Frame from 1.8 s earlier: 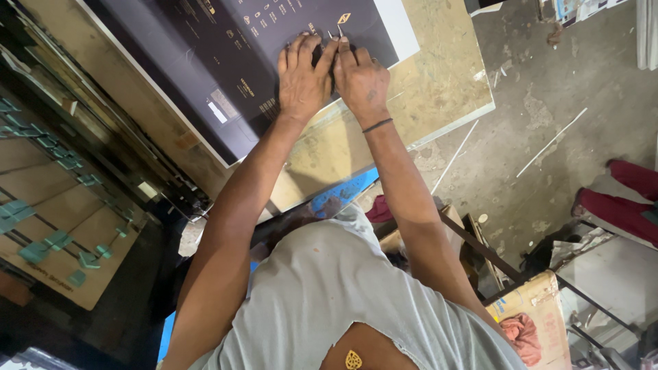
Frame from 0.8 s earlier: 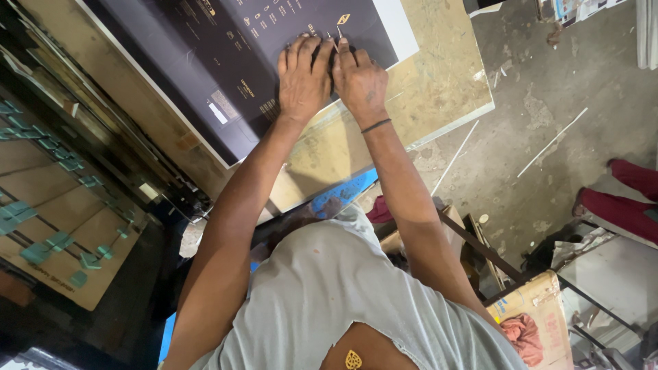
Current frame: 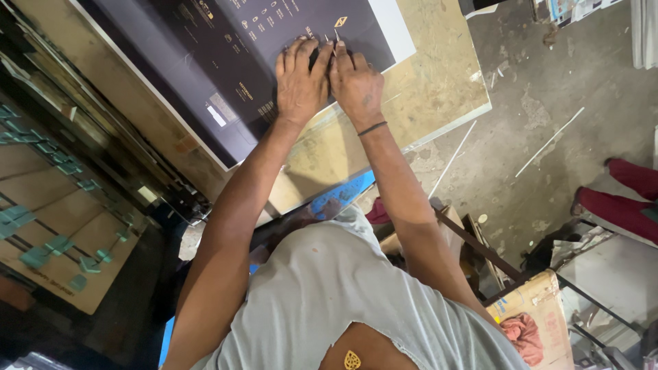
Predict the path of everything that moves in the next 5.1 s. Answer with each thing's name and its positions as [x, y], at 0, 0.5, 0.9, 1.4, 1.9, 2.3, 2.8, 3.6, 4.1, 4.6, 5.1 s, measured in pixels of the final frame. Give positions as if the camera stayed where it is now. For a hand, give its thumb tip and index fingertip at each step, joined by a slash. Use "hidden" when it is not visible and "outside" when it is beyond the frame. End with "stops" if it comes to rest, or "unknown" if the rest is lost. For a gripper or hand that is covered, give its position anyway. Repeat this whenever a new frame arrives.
metal drafting divider: [335, 48] [335, 48] [336, 48] [334, 47] [335, 47] [334, 47] [335, 47] [336, 46] [361, 34] stops
right hand: [334, 60]/[340, 43] [335, 63]/[340, 43] [334, 65]/[340, 42] [332, 60]/[340, 43] [332, 60]/[340, 43] [332, 60]/[339, 42] [334, 58]/[340, 42] [336, 58]/[341, 40] [359, 41]/[363, 24] stops

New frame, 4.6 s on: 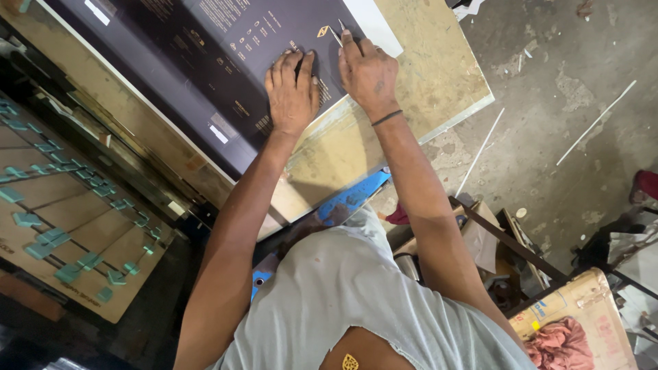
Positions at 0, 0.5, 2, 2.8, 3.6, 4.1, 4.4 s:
metal drafting divider: [343, 41] [344, 40] [343, 39] [344, 39] [343, 38] [353, 28] outside
left hand: [313, 80]/[310, 52] [314, 80]/[310, 52] [314, 80]/[309, 52] [215, 96]/[200, 82] [150, 140]/[154, 139] [147, 135]/[152, 136] [150, 136]/[162, 141]
right hand: [343, 50]/[345, 32] [344, 49]/[346, 30] [344, 51]/[345, 32] [343, 49]/[345, 31] [343, 48]/[344, 30] [351, 34]/[355, 18] outside

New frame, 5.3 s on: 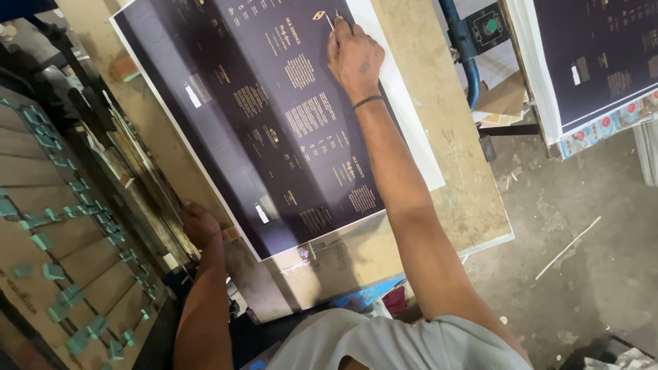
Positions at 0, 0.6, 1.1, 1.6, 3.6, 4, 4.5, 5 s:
metal drafting divider: [335, 29] [336, 29] [334, 30] [315, 38] hidden [402, 226] [401, 224] [373, 189]
right hand: [334, 34]/[338, 20] [334, 34]/[339, 20] [329, 36]/[334, 23] [313, 45]/[317, 31] unknown

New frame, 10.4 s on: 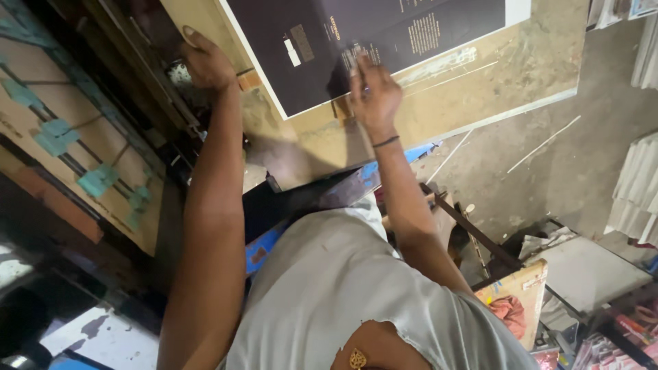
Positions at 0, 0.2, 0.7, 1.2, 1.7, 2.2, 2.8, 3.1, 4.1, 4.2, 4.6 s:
metal drafting divider: [361, 70] [344, 69] [359, 61] [359, 62] [368, 68] [330, 62] [329, 59] [328, 58] [325, 50] stops
right hand: [358, 71]/[363, 55] [344, 73]/[349, 57] [360, 72]/[366, 56] [358, 70]/[364, 53] [365, 79]/[373, 58] [330, 74]/[335, 54] [328, 68]/[333, 46] [327, 67]/[332, 48] [323, 59]/[328, 40] stops

